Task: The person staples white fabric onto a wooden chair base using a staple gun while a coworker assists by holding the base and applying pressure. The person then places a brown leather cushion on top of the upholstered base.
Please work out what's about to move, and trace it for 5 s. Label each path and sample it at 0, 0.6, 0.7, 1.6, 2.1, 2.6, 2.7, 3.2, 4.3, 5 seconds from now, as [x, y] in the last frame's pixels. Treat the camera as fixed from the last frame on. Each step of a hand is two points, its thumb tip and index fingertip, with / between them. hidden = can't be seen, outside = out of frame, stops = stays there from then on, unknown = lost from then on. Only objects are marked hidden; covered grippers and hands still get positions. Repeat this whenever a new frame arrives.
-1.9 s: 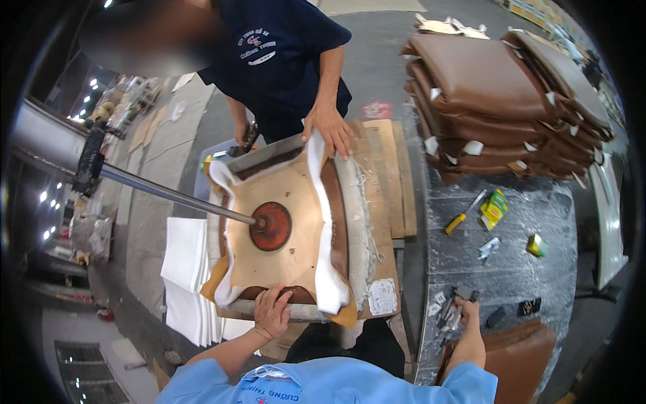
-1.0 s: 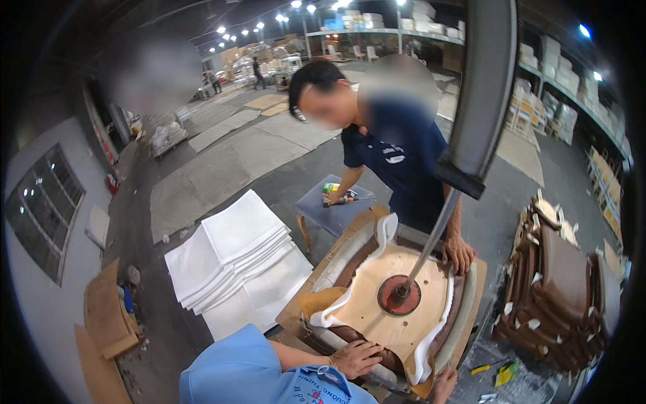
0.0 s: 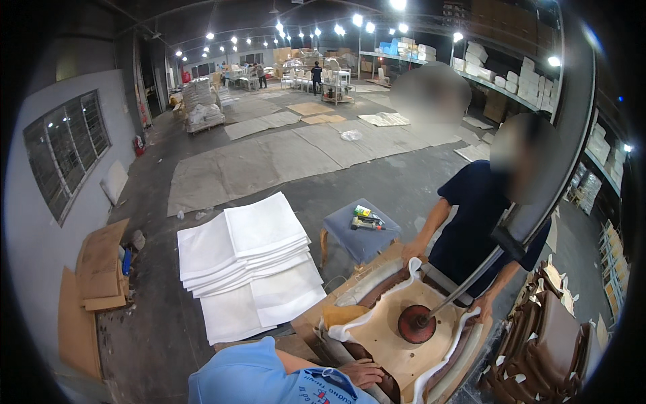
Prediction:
left hand: [377, 384]/[384, 379] [232, 364]/[256, 366] [193, 376]/[235, 378] outside outside outside outside outside/[416, 393] [372, 394]/[390, 378] [358, 387]/[359, 374]
right hand: [427, 379]/[428, 380] [395, 383]/[396, 385] [391, 384]/[392, 385] outside outside outside outside outside unknown

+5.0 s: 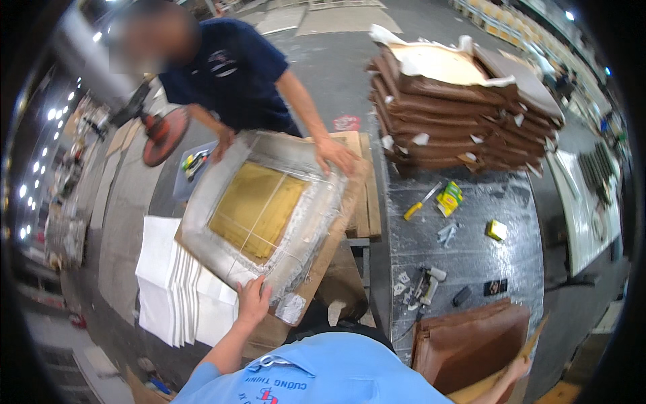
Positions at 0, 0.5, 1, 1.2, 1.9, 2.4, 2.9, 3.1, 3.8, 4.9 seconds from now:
brown leather sheet with tan backing: [490, 376] [418, 385] [211, 389] [137, 371] [153, 266] [237, 208] [255, 209] [240, 211] [243, 215] [223, 214]
square padded seat mold: [260, 210] [188, 232] stops
left hand: [268, 287]/[262, 276] [413, 327]/[438, 299] [224, 337]/[231, 317] [161, 345]/[152, 325] [121, 231]/[122, 226] [173, 151]/[173, 151] [200, 243]/[190, 240] [204, 258]/[201, 257] [196, 261]/[202, 260] [212, 271]/[215, 272]
right hand: [523, 356]/[525, 354] [465, 361]/[464, 345] [426, 374]/[421, 350] [419, 339]/[403, 325] [312, 186]/[315, 183] [305, 102]/[307, 101] [349, 202]/[364, 195] [349, 231]/[358, 232] [361, 243]/[361, 244] [237, 260]/[239, 257]

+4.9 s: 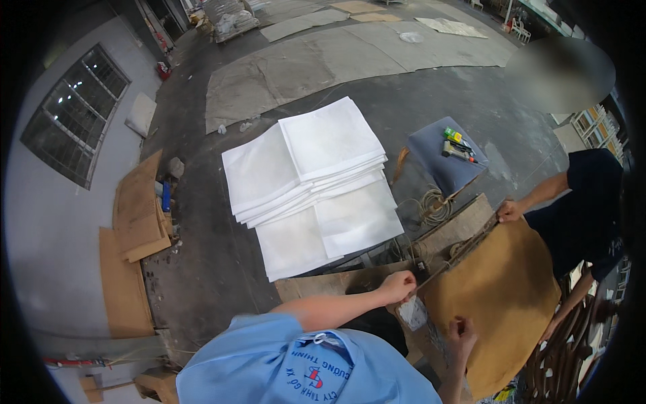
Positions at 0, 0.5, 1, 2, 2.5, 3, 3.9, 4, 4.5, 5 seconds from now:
wooden seat base with white padding: [331, 138] [331, 138] [331, 138] [334, 144] [339, 142] [334, 146] [327, 89] [330, 86] [351, 145] [349, 125]
left hand: [413, 286]/[411, 286] [294, 250]/[281, 246] [318, 202]/[322, 177] [315, 168]/[323, 160] [309, 161]/[318, 156] [304, 179]/[316, 165] [291, 54]/[300, 43] [267, 22]/[282, 8] [271, 84]/[280, 79] outside
right hand: [454, 323]/[456, 322] [400, 286]/[402, 280] [337, 275]/[340, 276] [319, 277]/[320, 281] [319, 261]/[319, 264] [330, 170]/[323, 166] [382, 226]/[373, 226] [396, 195]/[384, 188] [439, 220]/[416, 205] [457, 257]/[444, 223]

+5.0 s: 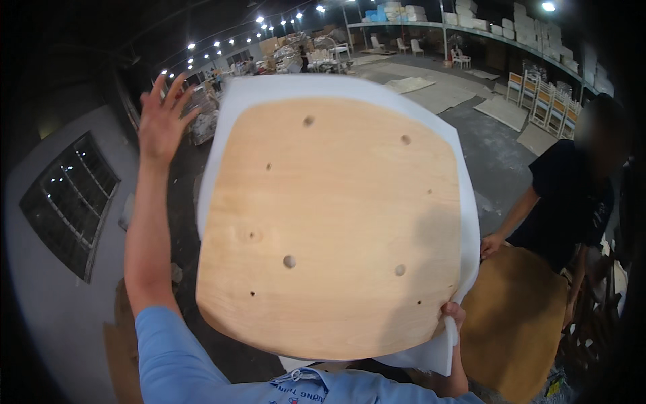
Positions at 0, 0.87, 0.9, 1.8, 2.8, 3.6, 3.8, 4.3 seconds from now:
wooden seat base with white padding: [331, 227] [467, 300] [475, 303] [515, 320] [506, 326] stops
left hand: [147, 99]/[170, 80] [376, 277]/[384, 278] [382, 281]/[390, 281] [449, 308]/[453, 307] [450, 318]/[447, 316] [446, 377]/[447, 377] [457, 376]/[461, 377] [448, 376]/[452, 377]
right hand: [447, 306]/[429, 283] [515, 364]/[509, 356] [523, 365]/[516, 356] [544, 363]/[535, 360] [531, 370]/[533, 374] [529, 374]/[544, 365] stops

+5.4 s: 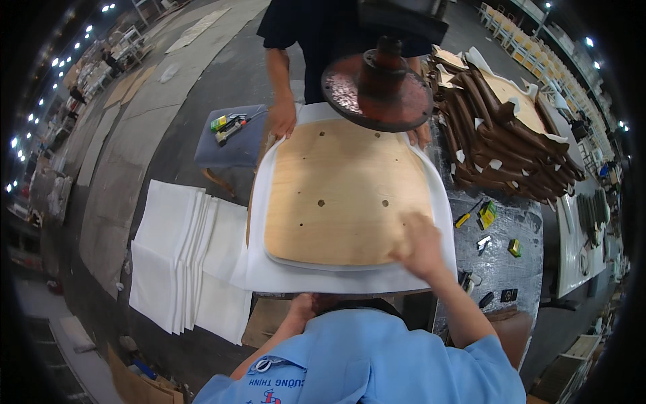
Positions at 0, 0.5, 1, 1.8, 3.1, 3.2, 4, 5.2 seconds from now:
brown leather sheet with tan backing: [249, 222] [249, 222] [249, 222] hidden hidden hidden hidden [337, 266]
left hand: [310, 281]/[321, 281] [320, 295]/[320, 290] [243, 265]/[249, 262] [253, 218]/[254, 225] [254, 220]/[253, 224] [257, 220]/[256, 225] [255, 219]/[253, 225] [252, 218]/[251, 229]
right hand: [390, 256]/[403, 216] [362, 269]/[344, 243] [461, 207]/[461, 200] [432, 225]/[432, 228] [426, 222]/[428, 231] stops

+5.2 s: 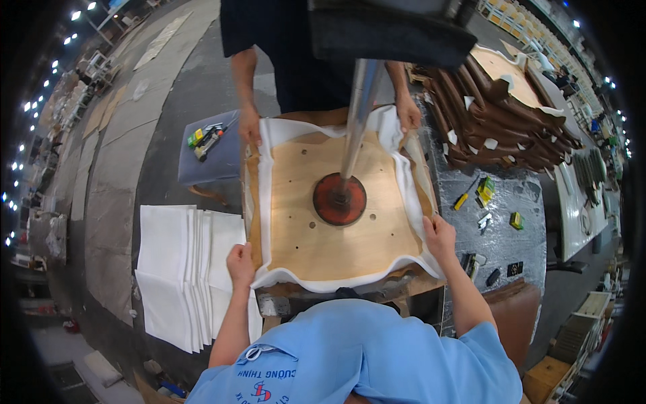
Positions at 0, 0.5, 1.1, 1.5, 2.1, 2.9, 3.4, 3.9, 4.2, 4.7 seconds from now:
brown leather sheet with tan backing: [338, 281] [333, 284] [333, 284] [310, 278] [300, 275] [307, 281] [324, 279] [335, 274] [339, 280] [348, 283]
left hand: [245, 241]/[247, 251] [300, 220]/[293, 203] [264, 255]/[270, 253] [273, 274]/[278, 282] [267, 245]/[269, 251] [296, 266]/[304, 285] [293, 262]/[299, 277] [325, 262]/[334, 279] [332, 272]/[338, 283] [338, 275]/[342, 289]
right hand: [427, 215]/[432, 223] [369, 219]/[369, 198] [388, 221]/[388, 212] [324, 290]/[325, 276] [314, 277]/[328, 273] [308, 285]/[318, 281] [338, 291]/[351, 280] [341, 282]/[356, 277] [348, 284]/[359, 278] [355, 290]/[362, 282]

